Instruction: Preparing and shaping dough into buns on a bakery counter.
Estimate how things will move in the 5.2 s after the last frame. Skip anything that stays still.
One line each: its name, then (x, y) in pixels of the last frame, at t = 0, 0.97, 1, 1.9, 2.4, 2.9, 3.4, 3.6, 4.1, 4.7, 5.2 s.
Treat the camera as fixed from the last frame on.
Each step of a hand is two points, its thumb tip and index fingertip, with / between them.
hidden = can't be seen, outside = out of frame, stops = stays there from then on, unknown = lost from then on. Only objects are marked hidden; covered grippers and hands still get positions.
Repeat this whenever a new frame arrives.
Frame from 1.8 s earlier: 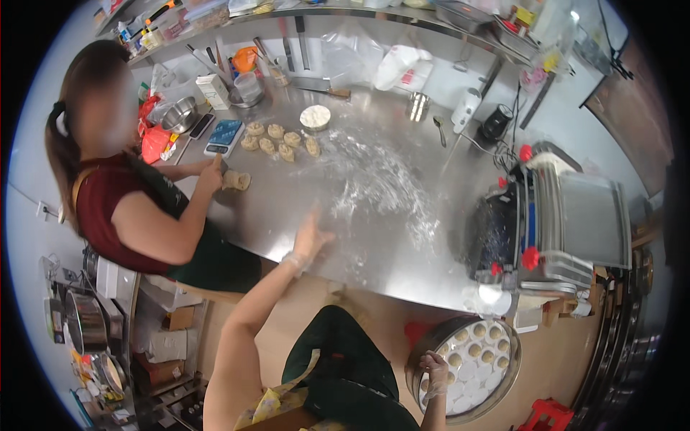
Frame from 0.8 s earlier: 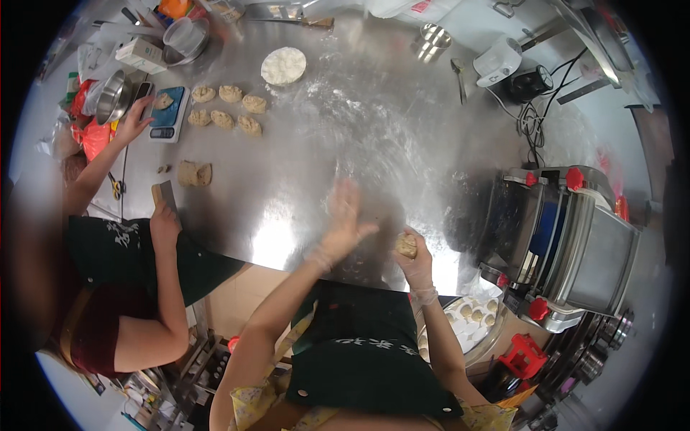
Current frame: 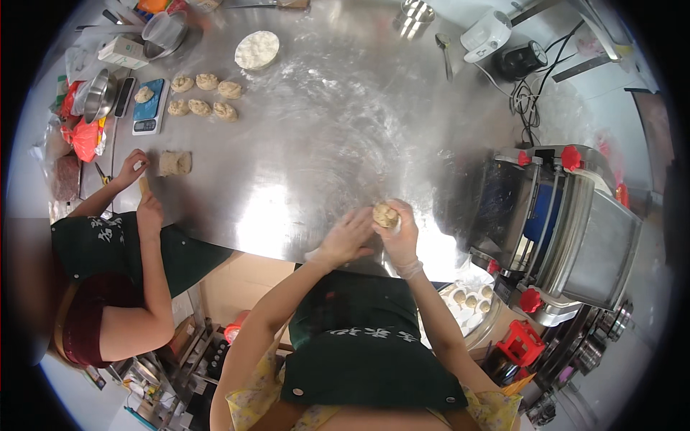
speckled dough piece: (385, 215) (364, 214) (363, 209) (368, 209) (372, 215) (363, 215) (359, 215) (356, 213) (366, 211) (377, 217) (383, 223)
left hand: (372, 251)/(377, 222) (350, 218)/(354, 206) (349, 215)/(353, 203) (364, 226)/(368, 218) (356, 231)/(372, 213) (364, 237)/(366, 225) (362, 226)/(360, 212) (361, 221)/(360, 211) (366, 222)/(365, 214) (372, 226)/(376, 220) (373, 232)/(377, 227)
right hand: (378, 223)/(394, 201) (376, 183)/(381, 181) (377, 181)/(382, 179) (376, 188)/(380, 185) (381, 203)/(385, 200) (387, 214)/(384, 214) (358, 175)/(368, 187) (359, 184)/(367, 197) (379, 182)/(384, 192) (385, 199)/(387, 205) (391, 204)/(396, 199)

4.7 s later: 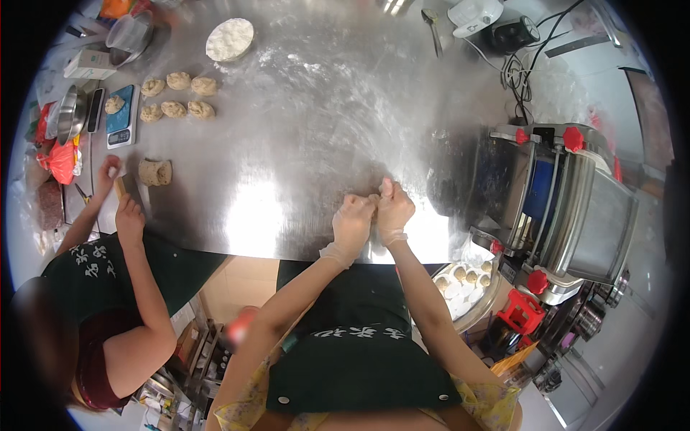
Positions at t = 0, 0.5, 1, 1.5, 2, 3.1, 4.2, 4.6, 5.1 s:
speckled dough piece: (375, 205) (381, 210) (374, 213) (369, 212) (363, 211) (372, 204) (379, 225) (367, 178) (369, 195)
left hand: (370, 214)/(374, 207) (372, 220)/(376, 214) (367, 218)/(378, 210) (356, 225)/(369, 201) (364, 229)/(358, 215) (367, 214)/(367, 199) (376, 237)/(381, 218) (361, 193)/(363, 170) (363, 209)/(373, 187)
right hand: (382, 184)/(384, 191) (389, 189)/(393, 184) (392, 199)/(385, 201) (381, 192)/(386, 188) (383, 188)/(383, 190) (382, 173)/(387, 185) (398, 204)/(396, 211) (385, 154)/(386, 163) (384, 176)/(385, 185)

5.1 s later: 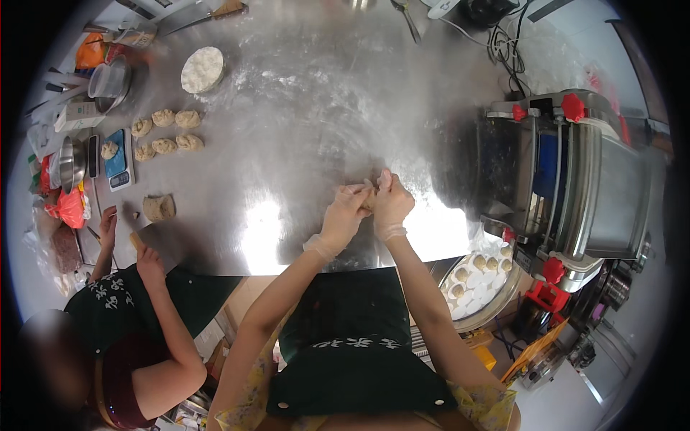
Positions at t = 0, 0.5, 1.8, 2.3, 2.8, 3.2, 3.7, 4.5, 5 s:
speckled dough piece: (369, 197) (372, 215) (390, 247) (416, 262) (423, 256) (424, 263) (428, 252) (456, 249) (429, 255)
left hand: (365, 212)/(371, 189) (369, 241)/(376, 222) (400, 243)/(397, 209) (427, 262)/(430, 221) (443, 248)/(446, 215) (443, 271)/(428, 207) (448, 262)/(448, 199) (468, 246)/(474, 203) (444, 248)/(435, 207)
right hand: (382, 175)/(384, 184) (385, 199)/(389, 202) (415, 214)/(361, 186) (455, 221)/(393, 197) (468, 227)/(405, 190) (461, 221)/(389, 204) (460, 222)/(394, 211) (483, 221)/(428, 191) (446, 214)/(397, 214)

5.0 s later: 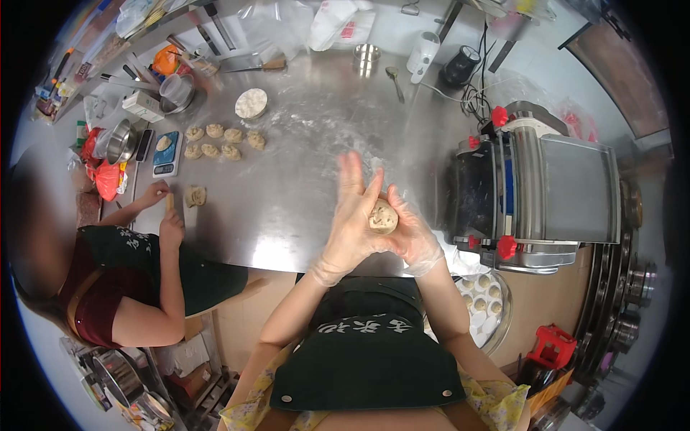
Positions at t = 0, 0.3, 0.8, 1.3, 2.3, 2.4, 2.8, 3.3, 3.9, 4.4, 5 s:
speckled dough piece: (383, 217) (352, 223) (338, 242) (335, 234) (331, 222) (333, 222) (332, 224) (330, 227) stops
left hand: (394, 213)/(377, 169) (359, 226)/(351, 184) (340, 224)/(337, 196) (310, 233)/(296, 212) (324, 224)/(327, 202) (331, 217)/(336, 196) (329, 224)/(332, 204) (328, 223)/(321, 197) (330, 226)/(319, 202) (331, 224)/(332, 202) (324, 217)/(297, 189)
right hand: (394, 189)/(361, 189) (367, 198)/(342, 189) (356, 228)/(329, 225) (333, 223)/(347, 204) (348, 219)/(349, 201) (345, 216)/(347, 202) (334, 221)/(342, 205) (333, 227)/(338, 209) (337, 218)/(343, 200) (334, 221)/(338, 205) (365, 204)/(390, 187)

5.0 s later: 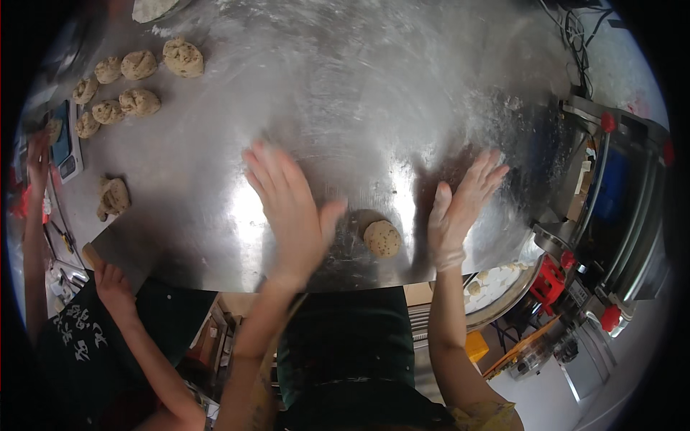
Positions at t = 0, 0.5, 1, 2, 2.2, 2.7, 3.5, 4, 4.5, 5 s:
speckled dough piece: (382, 238) (382, 238) (384, 237) (386, 240) (392, 241) (396, 242) (404, 239) (484, 307) (491, 278) (493, 276)
left hand: (357, 202)/(291, 146) (357, 210)/(307, 149) (385, 247)/(363, 174) (379, 244)/(365, 187) (385, 253)/(378, 201) (389, 250)/(374, 163) (335, 213)/(340, 190) (284, 173)/(283, 153) (263, 156)/(260, 135) (273, 160)/(272, 142)
right hand: (443, 183)/(482, 147) (420, 197)/(462, 161) (417, 227)/(406, 163) (408, 233)/(406, 179) (420, 246)/(411, 180) (438, 234)/(429, 175) (389, 247)/(407, 217) (465, 307)/(484, 297) (479, 274)/(492, 271) (471, 292)/(480, 292)

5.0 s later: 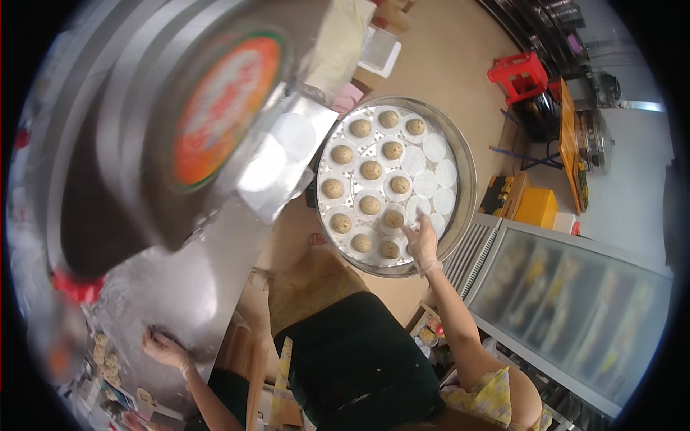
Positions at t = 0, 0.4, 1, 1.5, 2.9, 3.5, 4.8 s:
speckled dough piece: (102, 339) (102, 339) (103, 340) (145, 319) (165, 315) (164, 309) (161, 321)
left hand: (154, 334)/(146, 330) (174, 318)/(162, 312) (113, 323)/(100, 335) (163, 310)/(143, 304) (173, 308)/(163, 303) (166, 306)/(159, 296) (180, 313)/(162, 316)
right hand: (402, 226)/(417, 209) (181, 266)/(174, 250) (171, 249)/(154, 240) (170, 251)/(153, 242) (148, 293)/(154, 287) (155, 277)/(162, 275) (147, 301)/(157, 293)

